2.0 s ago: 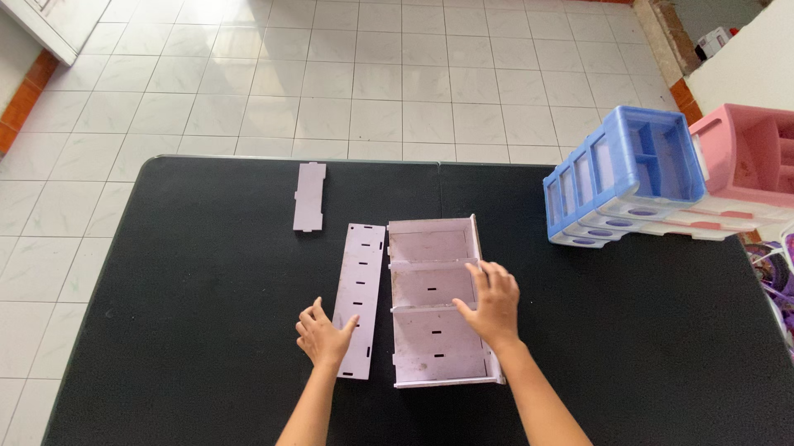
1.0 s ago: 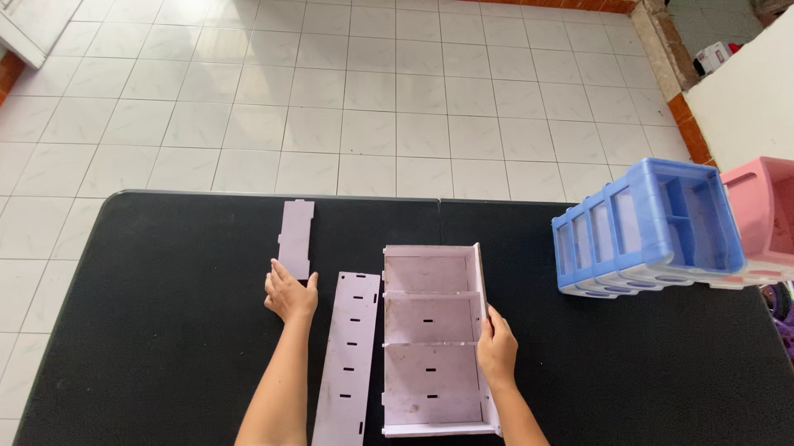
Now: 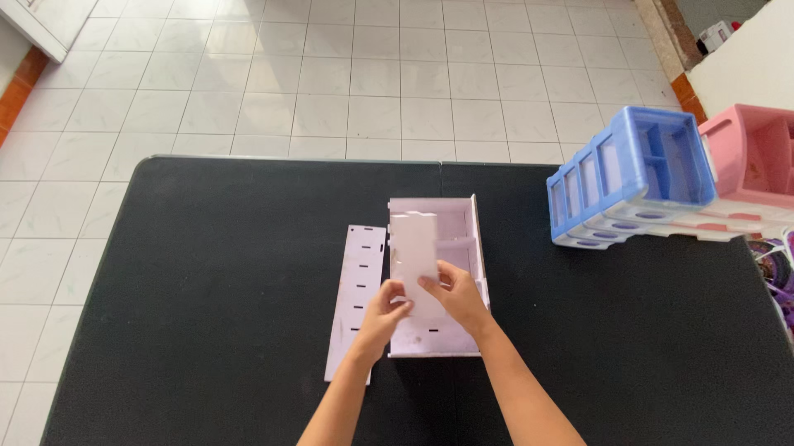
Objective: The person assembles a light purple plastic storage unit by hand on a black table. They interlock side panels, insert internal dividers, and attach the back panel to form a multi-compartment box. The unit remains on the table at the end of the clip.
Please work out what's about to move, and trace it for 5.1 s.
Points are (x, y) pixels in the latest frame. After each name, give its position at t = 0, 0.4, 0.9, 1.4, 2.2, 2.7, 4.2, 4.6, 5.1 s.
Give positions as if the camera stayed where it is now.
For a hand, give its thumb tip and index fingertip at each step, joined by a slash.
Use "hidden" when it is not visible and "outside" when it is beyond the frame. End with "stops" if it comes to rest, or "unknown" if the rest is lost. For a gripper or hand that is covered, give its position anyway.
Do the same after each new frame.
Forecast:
small light purple divider panel: (414, 263) (426, 287) (424, 306) (424, 314) (435, 306) stops
light purple storage unit body: (438, 276) (438, 276) (438, 276) (438, 276) (439, 259) stops
left hand: (411, 301)/(410, 287) (391, 288)/(372, 247) (394, 307)/(393, 301) (396, 314)/(394, 309) (412, 306)/(427, 300) (413, 304)/(426, 301) (421, 305)/(424, 306) stops
right hand: (421, 277)/(421, 263) (447, 293)/(444, 283) (440, 303)/(432, 299) (440, 307)/(433, 306) (480, 311)/(473, 305) (480, 307)/(471, 303) (473, 298)/(480, 301) (482, 291)/(477, 302) (479, 294)/(472, 308)

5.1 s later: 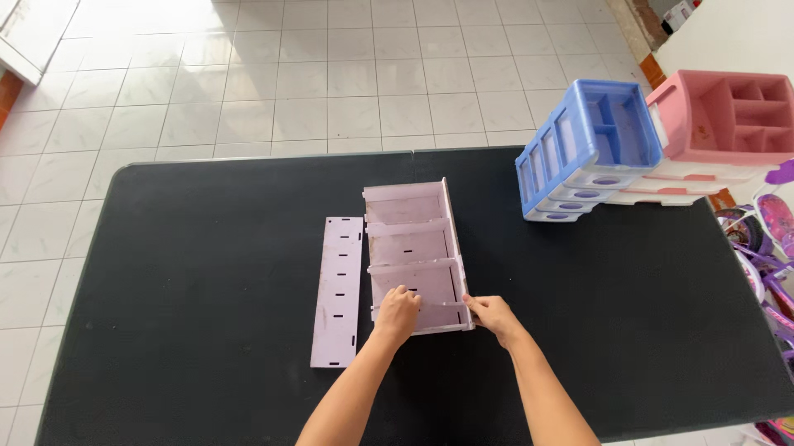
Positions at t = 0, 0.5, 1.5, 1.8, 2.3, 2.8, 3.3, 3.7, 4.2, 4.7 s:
left hand: (410, 308)/(414, 308) (416, 309)/(419, 311) (414, 307)/(418, 304) (416, 308)/(420, 307) (414, 311)/(418, 309) (415, 311)/(420, 310) (411, 328)/(408, 298) (390, 327)/(371, 302) (395, 321)/(372, 299) (395, 311)/(374, 304)
right hand: (464, 293)/(459, 307) (467, 293)/(464, 302) (472, 312)/(464, 302) (469, 312)/(462, 303) (464, 300)/(465, 302) (456, 296)/(469, 304) (454, 294)/(476, 274) (427, 306)/(420, 301) (428, 308)/(419, 307) (429, 314)/(418, 310)

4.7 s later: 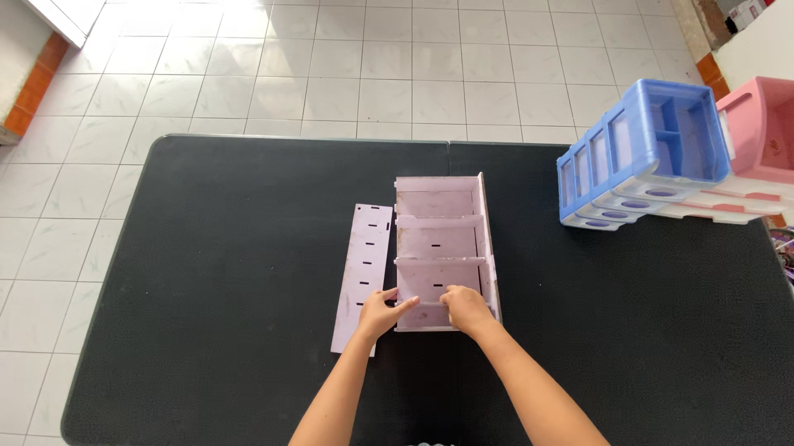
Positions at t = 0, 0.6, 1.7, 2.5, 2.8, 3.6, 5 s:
small light purple divider panel: (434, 310) (444, 315) (451, 320) (433, 324) stops
left hand: (418, 302)/(396, 292) (454, 306)/(459, 296) (463, 313)/(467, 292) (452, 337)/(456, 336) (447, 331)/(453, 330) (449, 336)/(437, 291) (378, 302)/(334, 283)
right hand: (452, 308)/(441, 302) (487, 320)/(484, 307) (490, 311)/(484, 304) (485, 297)/(480, 307) (484, 302)/(483, 304) (480, 298)/(477, 307) (483, 257)/(489, 255)

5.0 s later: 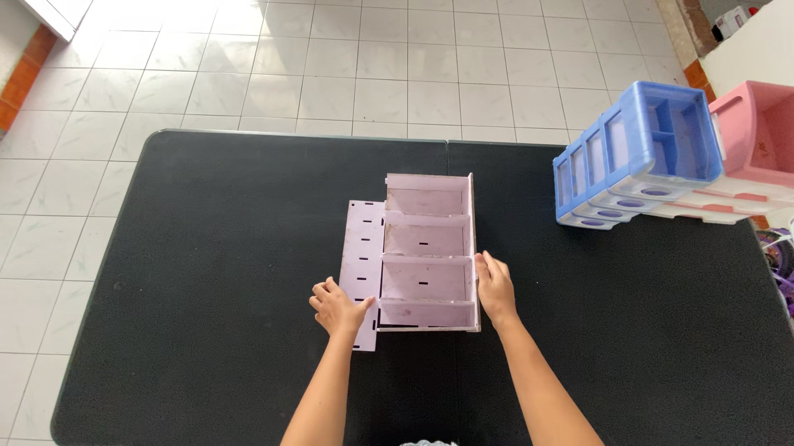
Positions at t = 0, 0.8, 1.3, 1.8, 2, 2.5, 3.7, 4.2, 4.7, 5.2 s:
long light purple slotted side panel: (360, 271) (359, 262) (368, 246) (388, 204) (396, 185) (493, 173) (436, 223) (421, 191) (415, 229) (415, 216)
light purple storage unit body: (428, 253) (433, 253) (434, 255) (456, 264) (445, 281) (445, 281) (445, 281) (445, 281) (445, 281) (417, 251)
left hand: (374, 300)/(330, 281) (360, 292)/(361, 267) (359, 270)/(358, 237) (382, 243)/(377, 213) (391, 232)/(386, 211) (444, 281)/(420, 216) (362, 211)/(364, 199) (325, 189)/(328, 186) (350, 197)/(351, 194) (330, 253)/(338, 245)
right hand: (478, 256)/(484, 255) (476, 279)/(479, 258) (456, 289)/(467, 268) (451, 241)/(461, 219) (466, 214)/(472, 200) (494, 176)/(505, 158) (436, 236)/(436, 229) (508, 168)/(508, 151) (431, 269)/(417, 183) (416, 249)/(418, 189)

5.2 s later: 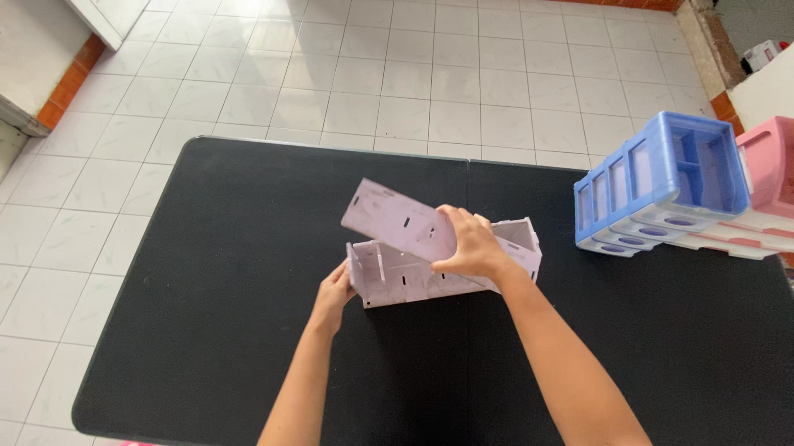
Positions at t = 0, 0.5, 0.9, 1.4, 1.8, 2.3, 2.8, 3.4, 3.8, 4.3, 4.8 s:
long light purple slotted side panel: (437, 234) (438, 248) (435, 231) (461, 238) (449, 248) (448, 247) (449, 249) (453, 251) (455, 252) (454, 252) (447, 252)
left hand: (350, 265)/(357, 258) (351, 262)/(341, 244) (323, 246)/(339, 244) (328, 249)/(345, 249) (345, 255)/(350, 259) (350, 253)/(351, 255) (356, 257)/(351, 245) (354, 264)/(347, 235) (356, 258)/(371, 238) (388, 264)/(371, 244) (388, 265)/(371, 241)
right hand: (435, 267)/(441, 208) (437, 278)/(432, 221) (453, 267)/(431, 203) (474, 269)/(438, 214) (458, 278)/(427, 225) (455, 279)/(426, 222) (460, 280)/(426, 224) (444, 290)/(431, 225) (395, 294)/(386, 237) (396, 299)/(385, 240) (496, 215)/(501, 195)

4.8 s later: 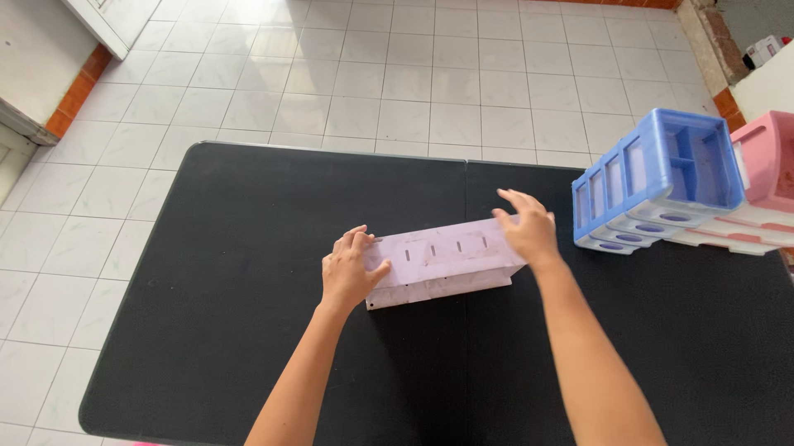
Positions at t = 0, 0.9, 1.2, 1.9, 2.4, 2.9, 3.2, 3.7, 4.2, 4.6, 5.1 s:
left hand: (388, 264)/(371, 240) (411, 270)/(372, 239) (412, 271)/(372, 240) (414, 242)/(430, 212) (481, 258)/(451, 218) (477, 259)/(455, 221) (477, 258)/(466, 218) (489, 270)/(477, 227) (489, 291)/(480, 233) (489, 294)/(471, 279) (473, 259)/(460, 257)
right hand: (495, 212)/(500, 193) (525, 218)/(518, 221) (533, 225)/(524, 222) (487, 243)/(486, 222) (482, 246)/(485, 230) (483, 245)/(492, 227) (517, 214)/(505, 208) (517, 289)/(506, 231) (514, 299)/(509, 232) (513, 301)/(494, 235) (510, 300)/(487, 240)

